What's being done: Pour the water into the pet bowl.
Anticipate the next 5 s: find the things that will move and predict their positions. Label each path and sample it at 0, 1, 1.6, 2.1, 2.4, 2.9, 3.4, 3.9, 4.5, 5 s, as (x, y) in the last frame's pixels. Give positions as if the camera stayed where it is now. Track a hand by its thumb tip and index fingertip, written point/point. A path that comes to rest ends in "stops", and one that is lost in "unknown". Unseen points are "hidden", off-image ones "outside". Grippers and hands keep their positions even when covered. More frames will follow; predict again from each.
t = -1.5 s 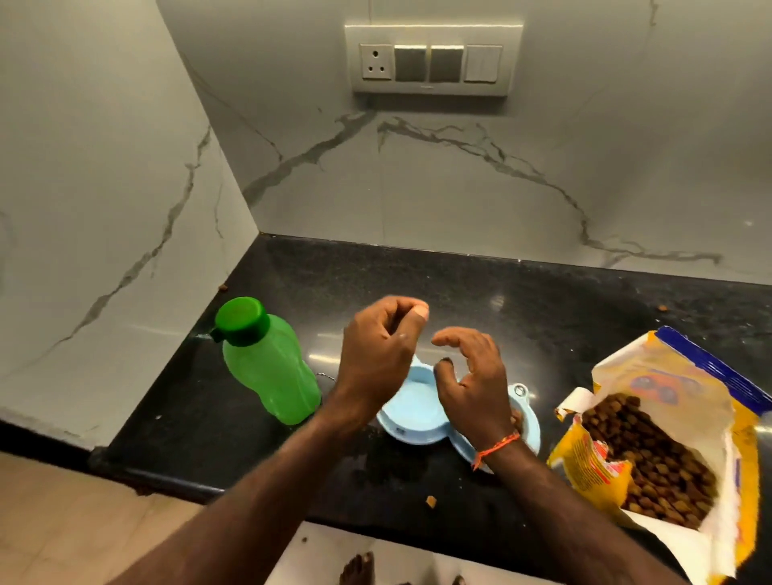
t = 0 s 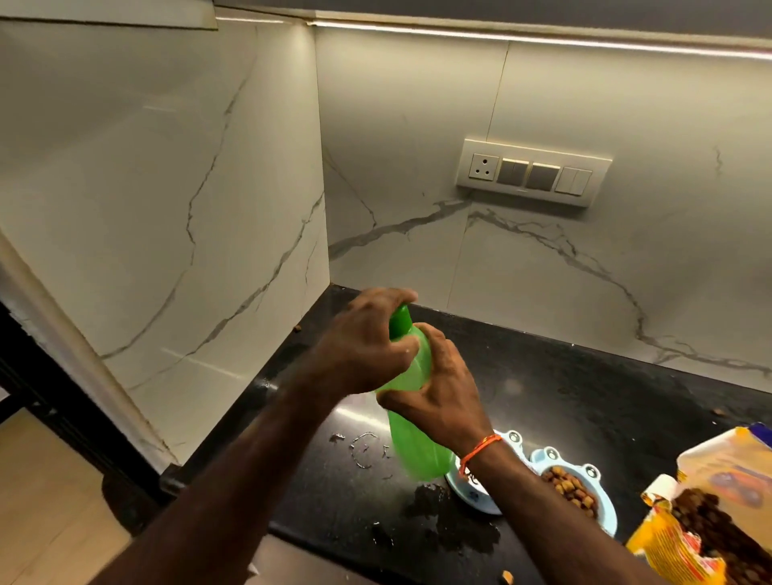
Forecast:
green plastic water bottle: (416, 410) (469, 400) (470, 406) (479, 409) (522, 428) (598, 521) (594, 561) (588, 572) (590, 581) outside
green bottle cap: (397, 320) (435, 322) (433, 332) (441, 315) (471, 320) (495, 359) (489, 396) (484, 401) (480, 406) (478, 406)
left hand: (413, 336)/(413, 297) (468, 294)/(417, 313) (462, 301)/(427, 328) (467, 330)/(468, 314) (506, 300)/(474, 327) (532, 345)/(490, 367) (514, 407)/(495, 398) (507, 415)/(492, 403) (505, 418)/(489, 407) (504, 418)/(489, 409)
right hand: (378, 397)/(412, 322) (435, 397)/(457, 316) (438, 405)/(454, 324) (447, 407)/(462, 320) (486, 420)/(499, 337) (546, 491)/(556, 407) (540, 524)/(557, 442) (532, 530)/(552, 455) (534, 541)/(551, 461) (536, 541)/(552, 461)

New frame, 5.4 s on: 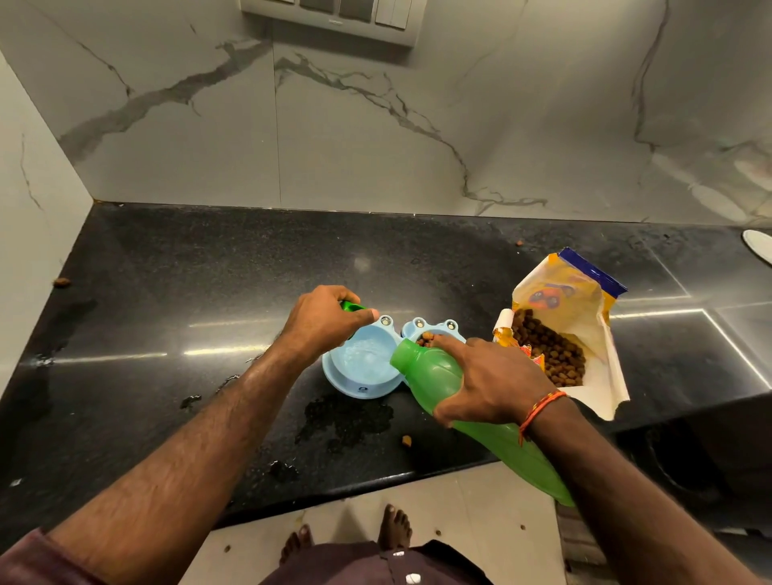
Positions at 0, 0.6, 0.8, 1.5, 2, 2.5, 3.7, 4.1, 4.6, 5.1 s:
green plastic water bottle: (482, 423) (489, 422) (493, 421) (502, 412) (502, 405) (493, 405) (356, 326) (340, 312) (343, 319) (323, 323)
green bottle cap: (350, 308) (352, 306) (350, 306) (349, 307) (350, 307) (348, 306) (348, 220) (328, 198) (320, 221) (310, 228)
left hand: (377, 311)/(359, 306) (380, 309)/(360, 302) (378, 309)/(358, 303) (377, 310)/(358, 303) (377, 310)/(358, 301) (376, 310)/(350, 298) (372, 254)/(377, 204) (386, 206)/(325, 200) (334, 244)/(355, 211) (356, 235)/(320, 182)
right hand: (434, 414)/(428, 333) (441, 416)/(432, 333) (443, 416)/(433, 333) (451, 408)/(441, 328) (454, 406)/(444, 328) (441, 403)/(433, 323) (337, 321)/(358, 220) (322, 316)/(336, 209) (320, 323)/(330, 219) (305, 333)/(313, 229)

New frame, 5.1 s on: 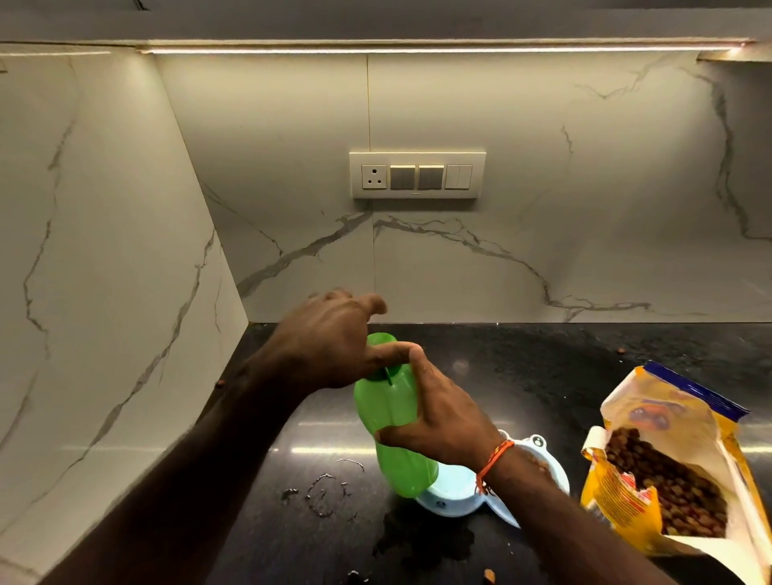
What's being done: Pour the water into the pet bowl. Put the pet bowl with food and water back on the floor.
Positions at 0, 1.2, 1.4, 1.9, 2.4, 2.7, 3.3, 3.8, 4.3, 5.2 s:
green plastic water bottle: (397, 428) (338, 434) (336, 427) (336, 427) (336, 427) (336, 427) (336, 427) (336, 427) (336, 427) hidden
green bottle cap: (381, 350) (344, 375) (340, 377) (330, 381) (330, 381) (330, 381) (330, 381) (330, 381) (330, 381) hidden
light blue double pet bowl: (489, 480) (489, 480) (489, 480) (489, 480) (484, 476) (486, 475) (483, 476) outside outside hidden
left hand: (414, 356)/(391, 314) (361, 393)/(359, 350) (383, 383)/(364, 332) (428, 422)/(423, 420) (419, 450)/(414, 449) (423, 448)/(417, 447) (402, 473)/(390, 484) outside outside unknown
right hand: (376, 436)/(387, 348) (505, 420)/(512, 390) (548, 440)/(553, 431) (544, 455)/(548, 462) (550, 457)/(554, 456) (550, 456)/(554, 456) (541, 434)/(540, 435) (454, 488)/(453, 491) outside outside

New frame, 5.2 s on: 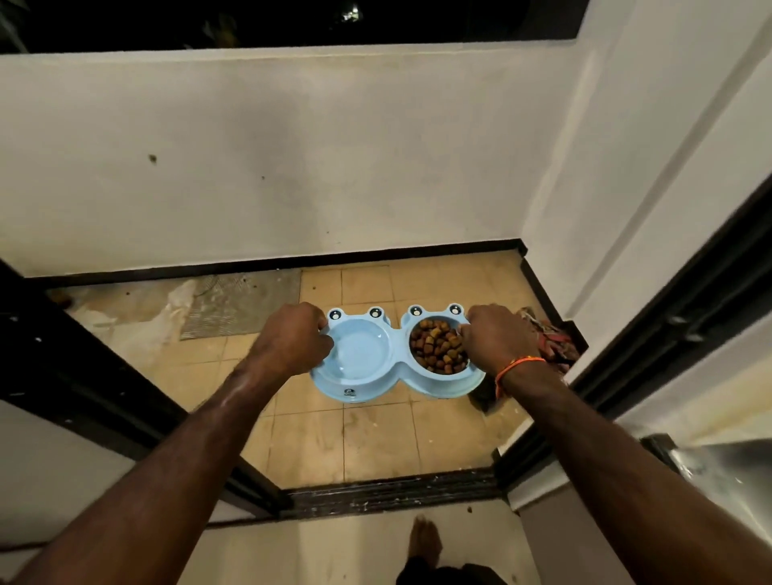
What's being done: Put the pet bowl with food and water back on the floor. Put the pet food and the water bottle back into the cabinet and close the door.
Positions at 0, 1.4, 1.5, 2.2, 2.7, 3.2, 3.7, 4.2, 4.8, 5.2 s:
light blue double pet bowl: (399, 352) (376, 233) (378, 240) (381, 300) (380, 313) (382, 310) (382, 310) (382, 310) (382, 310) hidden
left hand: (322, 338)/(324, 332) (345, 239)/(343, 236) (350, 246)/(347, 244) (359, 303)/(358, 301) (360, 317)/(358, 316) (359, 308)/(355, 310) (369, 260)/(361, 258) (397, 152)/(387, 147) (476, 70)/(475, 52) (571, 49)/(591, 5)
right hand: (466, 322)/(472, 327) (406, 231)/(409, 235) (406, 239)/(409, 241) (400, 298)/(402, 299) (398, 310)/(400, 312) (395, 307)/(399, 307) (393, 258)/(398, 253) (417, 151)/(424, 148) (509, 73)/(531, 65) (632, 54)/(697, 27)

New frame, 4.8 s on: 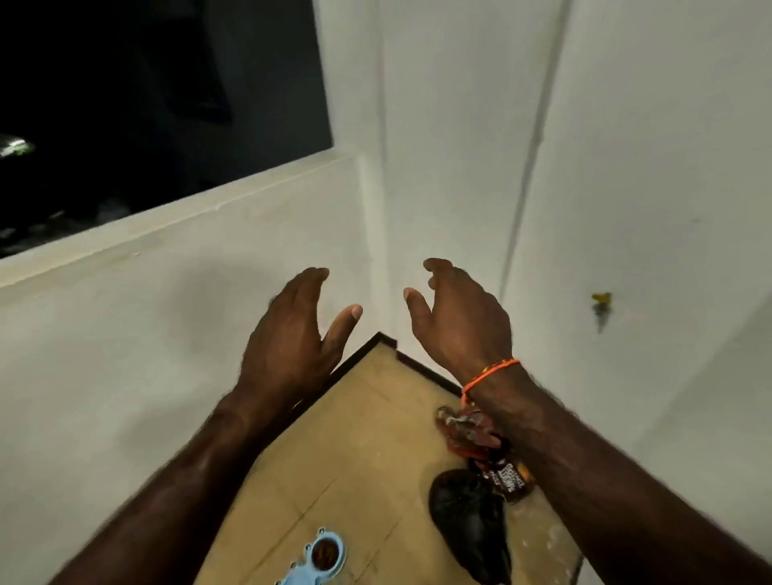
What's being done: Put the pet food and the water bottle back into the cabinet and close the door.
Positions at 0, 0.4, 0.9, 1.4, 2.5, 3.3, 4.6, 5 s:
left hand: (355, 305)/(323, 266) (701, 331)/(619, 213) unknown
right hand: (411, 286)/(427, 258) outside unknown

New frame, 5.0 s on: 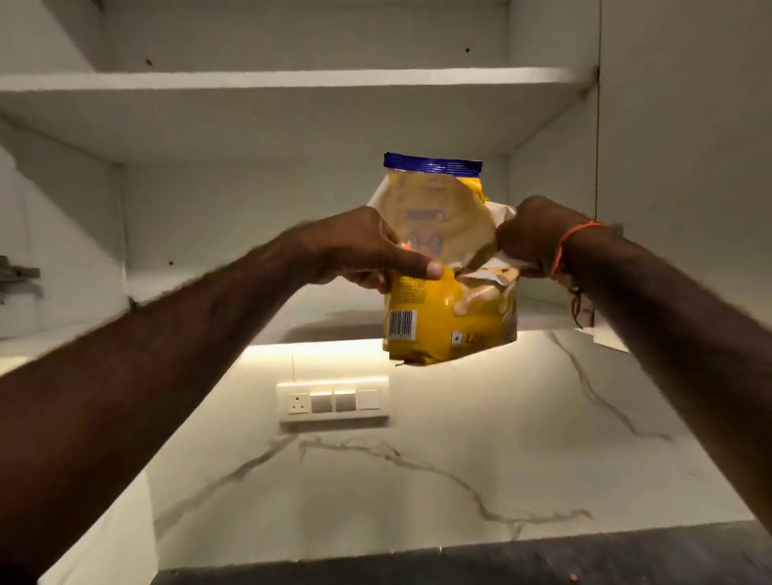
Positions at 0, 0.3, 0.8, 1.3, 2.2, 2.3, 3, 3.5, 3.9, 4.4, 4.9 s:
green plastic water bottle: outside outside outside outside outside outside outside outside (266, 363) (271, 240) (289, 249)
green bottle cap: outside outside outside outside outside outside outside (227, 460) (260, 241) (272, 155) (282, 184)
yellow pet food bag: (443, 262) (452, 220) (463, 253) (461, 250) (462, 244) stops
left hand: (434, 266)/(410, 262) (436, 225)/(421, 229) (441, 260)/(430, 231) (452, 237)/(420, 211) (275, 547)/(234, 483) outside/(203, 533) outside (242, 495)/(205, 437) (278, 260)/(229, 239) (275, 175)/(260, 158) (280, 221)/(273, 200)

